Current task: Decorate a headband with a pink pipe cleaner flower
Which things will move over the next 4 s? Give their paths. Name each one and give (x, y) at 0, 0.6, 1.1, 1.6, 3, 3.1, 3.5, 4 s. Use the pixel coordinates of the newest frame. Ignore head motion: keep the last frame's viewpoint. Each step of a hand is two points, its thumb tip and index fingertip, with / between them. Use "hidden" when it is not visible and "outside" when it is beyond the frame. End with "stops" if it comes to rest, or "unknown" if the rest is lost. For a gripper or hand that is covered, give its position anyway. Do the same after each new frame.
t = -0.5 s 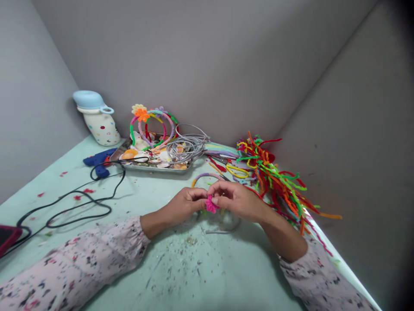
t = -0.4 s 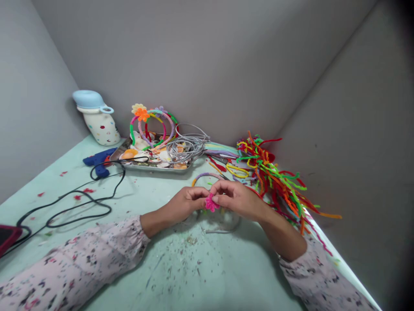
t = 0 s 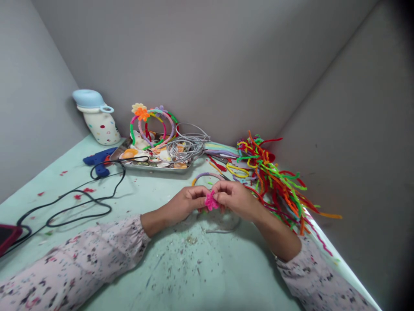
pink pipe cleaner flower: (212, 201) (209, 194) (207, 198) (207, 200) (205, 201) (205, 200) (210, 184) (207, 188)
left hand: (213, 201)/(213, 205) (210, 194)/(209, 191) (209, 193)/(208, 197) (205, 197)/(206, 199) (209, 193)/(209, 197) (209, 191)/(209, 195) (204, 182)/(205, 180) (209, 189)/(208, 189)
right hand: (215, 198)/(214, 199) (213, 192)/(211, 195) (211, 196)/(210, 199) (210, 198)/(209, 201) (208, 196)/(211, 198) (210, 195)/(211, 196) (216, 185)/(216, 186) (211, 189)/(211, 190)

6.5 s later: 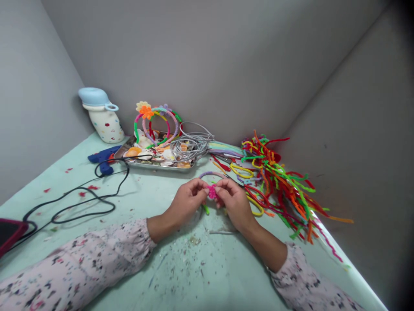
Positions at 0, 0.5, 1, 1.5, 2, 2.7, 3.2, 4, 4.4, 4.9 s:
pink pipe cleaner flower: (212, 192) (210, 194) (211, 194) (209, 193) (211, 190) (212, 186) (211, 187) (211, 188) (211, 187) (208, 183)
right hand: (216, 187)/(216, 188) (212, 191)/(212, 194) (211, 191)/(210, 195) (209, 194)/(208, 197) (211, 190)/(210, 195) (213, 186)/(213, 190) (213, 187)/(212, 191) (213, 188)/(214, 193) (213, 187)/(213, 192) (214, 186)/(212, 188)

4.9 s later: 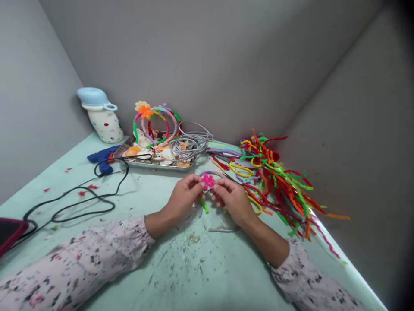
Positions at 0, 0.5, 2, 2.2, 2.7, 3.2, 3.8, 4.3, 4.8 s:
pink pipe cleaner flower: (207, 181) (208, 184) (206, 186) (206, 186) (207, 191) (207, 191) (205, 186) (206, 190) (205, 193)
left hand: (207, 183)/(205, 186) (210, 184)/(211, 182) (211, 187)/(209, 184) (211, 188)/(210, 187) (213, 189)/(212, 193) (213, 192)/(212, 198) (209, 188)/(210, 186) (209, 192)/(211, 191) (208, 193)/(210, 193)

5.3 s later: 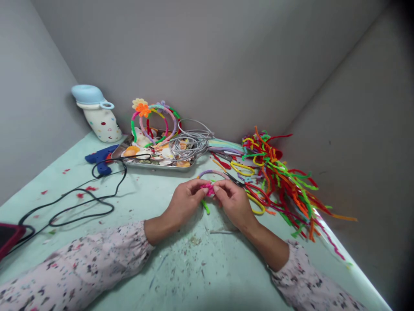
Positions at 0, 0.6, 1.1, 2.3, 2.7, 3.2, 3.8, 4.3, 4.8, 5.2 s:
left hand: (210, 190)/(213, 186) (209, 192)/(211, 192) (210, 192)/(211, 191) (210, 183)/(209, 183) (209, 183)/(207, 181) (210, 183)/(207, 182) (211, 191)/(207, 182) (212, 191)/(210, 185) (213, 191)/(211, 185) (214, 194)/(214, 186)

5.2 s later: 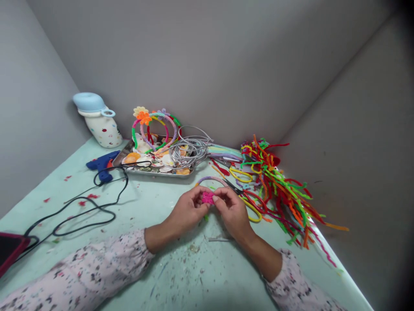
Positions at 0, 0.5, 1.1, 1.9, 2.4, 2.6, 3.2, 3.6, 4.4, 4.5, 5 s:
pink pipe cleaner flower: (207, 198) (208, 198) (208, 202) (210, 201) (209, 197) (209, 198) (209, 208) (208, 198) stops
left hand: (213, 204)/(213, 195) (210, 196)/(211, 195) (207, 199)/(210, 203) (211, 199)/(211, 203) (215, 199)/(213, 194) (214, 198)/(212, 198) (213, 206)/(211, 210) (209, 189)/(210, 196) (212, 197)/(211, 196) (211, 198)/(211, 197) (214, 201)/(213, 195)
right hand: (214, 196)/(213, 194) (213, 198)/(212, 199) (213, 200)/(211, 202) (214, 198)/(212, 202) (215, 194)/(213, 198) (216, 193)/(214, 194) (214, 201)/(211, 206) (218, 190)/(217, 193) (215, 194)/(213, 194) (215, 195)/(213, 197) (217, 192)/(216, 197)

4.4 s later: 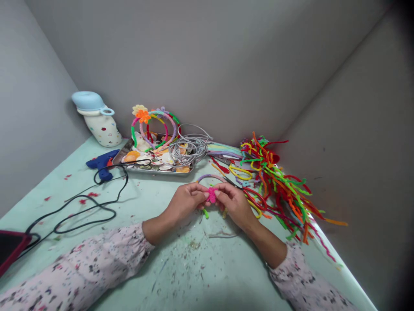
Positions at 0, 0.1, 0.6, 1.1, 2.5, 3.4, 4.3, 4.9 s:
right hand: (215, 191)/(212, 191) (214, 192)/(213, 194) (216, 189)/(216, 194) (216, 195)/(211, 190) stops

